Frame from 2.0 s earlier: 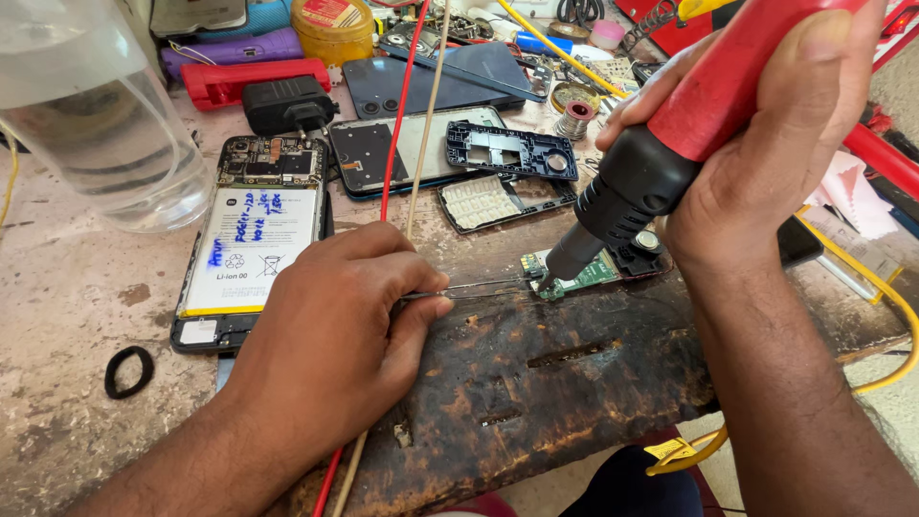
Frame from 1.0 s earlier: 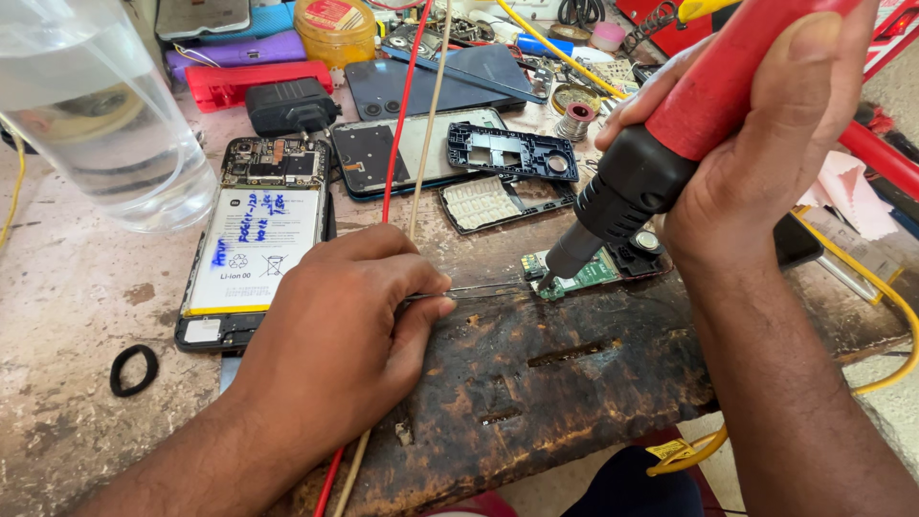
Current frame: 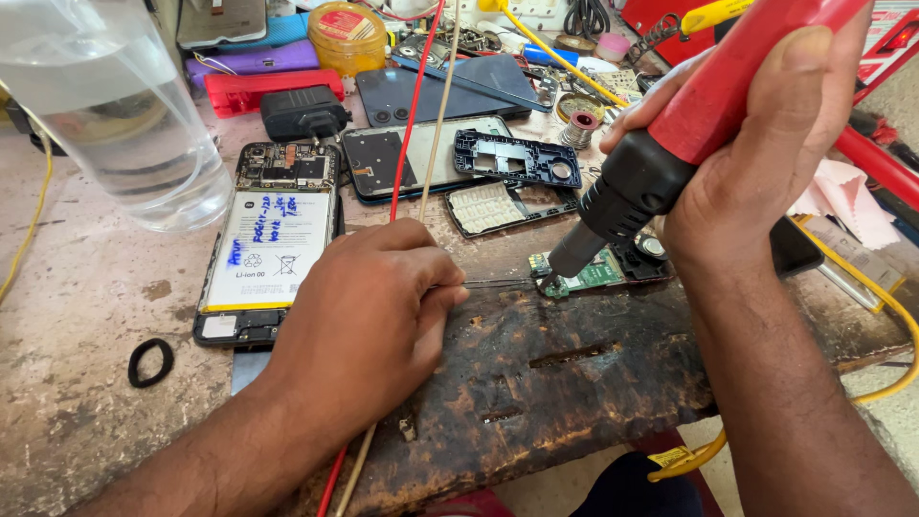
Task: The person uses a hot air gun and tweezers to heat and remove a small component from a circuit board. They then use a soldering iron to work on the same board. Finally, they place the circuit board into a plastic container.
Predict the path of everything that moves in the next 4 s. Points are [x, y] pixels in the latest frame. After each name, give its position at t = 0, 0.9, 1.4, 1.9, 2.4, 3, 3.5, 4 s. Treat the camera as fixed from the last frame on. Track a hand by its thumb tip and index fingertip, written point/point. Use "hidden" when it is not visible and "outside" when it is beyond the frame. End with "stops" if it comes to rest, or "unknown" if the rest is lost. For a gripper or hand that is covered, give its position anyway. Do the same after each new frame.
right hand: [796, 110]/[788, 10] [797, 106]/[803, 10] [796, 105]/[792, 11] [793, 115]/[806, 12] [795, 111]/[808, 12] [796, 88]/[790, 6] [797, 83]/[778, 10] [804, 89]/[788, 11]

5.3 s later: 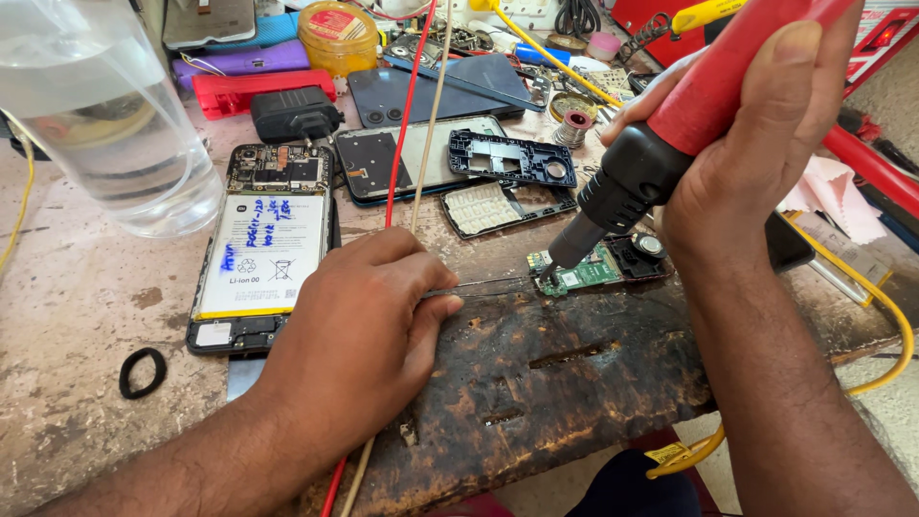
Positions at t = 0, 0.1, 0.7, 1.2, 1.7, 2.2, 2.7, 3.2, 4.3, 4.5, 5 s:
right hand: [780, 108]/[800, 10] [780, 108]/[799, 13] [782, 85]/[763, 13] [787, 90]/[763, 18] [789, 92]/[778, 9] [787, 89]/[784, 5] [784, 88]/[783, 5] [796, 80]/[772, 4] [790, 89]/[786, 5] [794, 91]/[791, 3] [790, 96]/[795, 4]

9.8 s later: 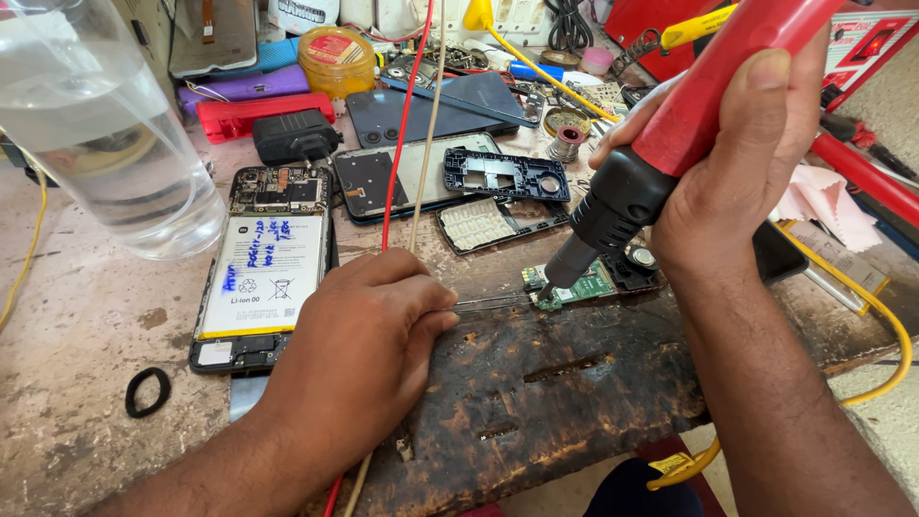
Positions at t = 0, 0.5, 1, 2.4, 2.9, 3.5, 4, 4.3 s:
right hand: [762, 103]/[758, 22] [767, 98]/[755, 27] [763, 96]/[758, 22] [761, 103]/[756, 24] [763, 102]/[755, 31] [760, 99]/[772, 17] [760, 103]/[756, 18] [764, 94]/[740, 31]

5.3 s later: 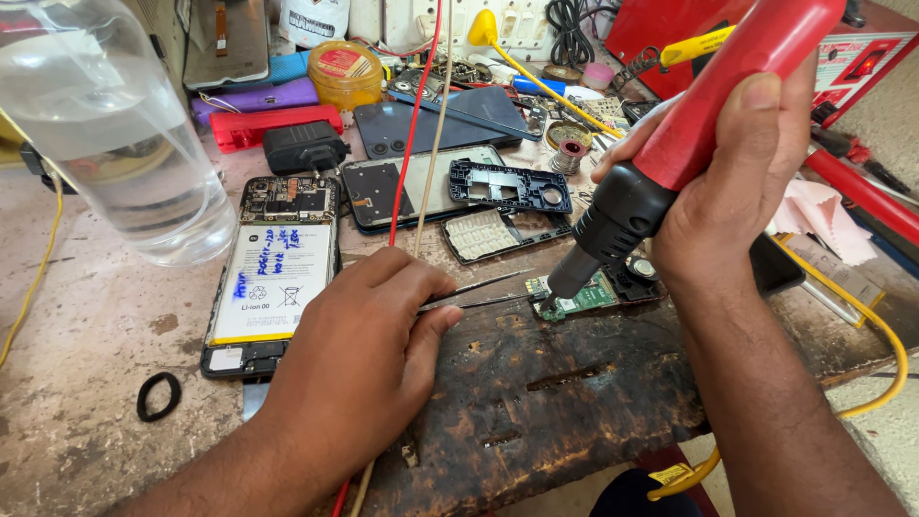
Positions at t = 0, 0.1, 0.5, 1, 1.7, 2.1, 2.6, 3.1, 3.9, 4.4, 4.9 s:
red and black hot air gun: [659, 162] [660, 163] [661, 164] [757, 113] [830, 111] outside outside outside outside outside outside
metal tweezers: [471, 294] [469, 296] [440, 258] [487, 165] outside outside outside outside outside outside outside
left hand: [451, 317]/[441, 299] [449, 317]/[439, 300] [432, 279]/[422, 263] [480, 208]/[502, 215] outside [909, 31]/[872, 48] [873, 112]/[883, 88] [844, 111]/[845, 105] [868, 112]/[875, 95] [869, 105]/[884, 91] [856, 103]/[847, 107]
right hand: [757, 112]/[737, 50] [758, 113]/[739, 45] [768, 108]/[733, 55] [883, 69]/[749, 77] outside outside outside outside outside outside outside

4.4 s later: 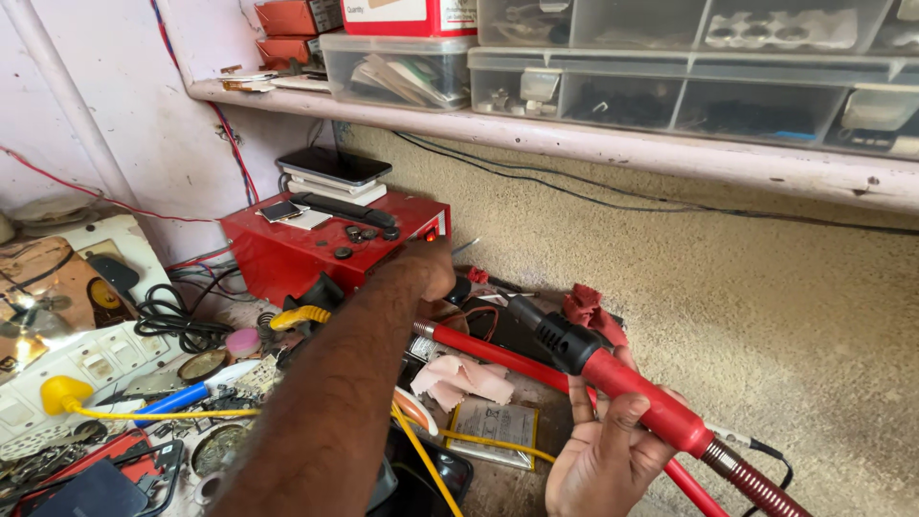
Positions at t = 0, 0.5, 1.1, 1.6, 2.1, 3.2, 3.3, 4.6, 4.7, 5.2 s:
red and black hot air gun: [606, 372] [605, 379] [606, 377] [598, 399] [441, 506] outside outside outside outside outside
metal tweezers: [464, 247] [446, 261] [454, 262] [426, 305] outside outside outside outside outside outside
left hand: [427, 288]/[434, 266] [417, 295]/[419, 293] [422, 295]/[428, 262] [420, 338]/[386, 314] outside outside outside outside outside outside
right hand: [633, 401]/[653, 383] [635, 407]/[659, 386] [636, 408]/[651, 385] [636, 426]/[648, 412] outside/[499, 431] outside/[211, 474] outside/[226, 472] outside outside outside

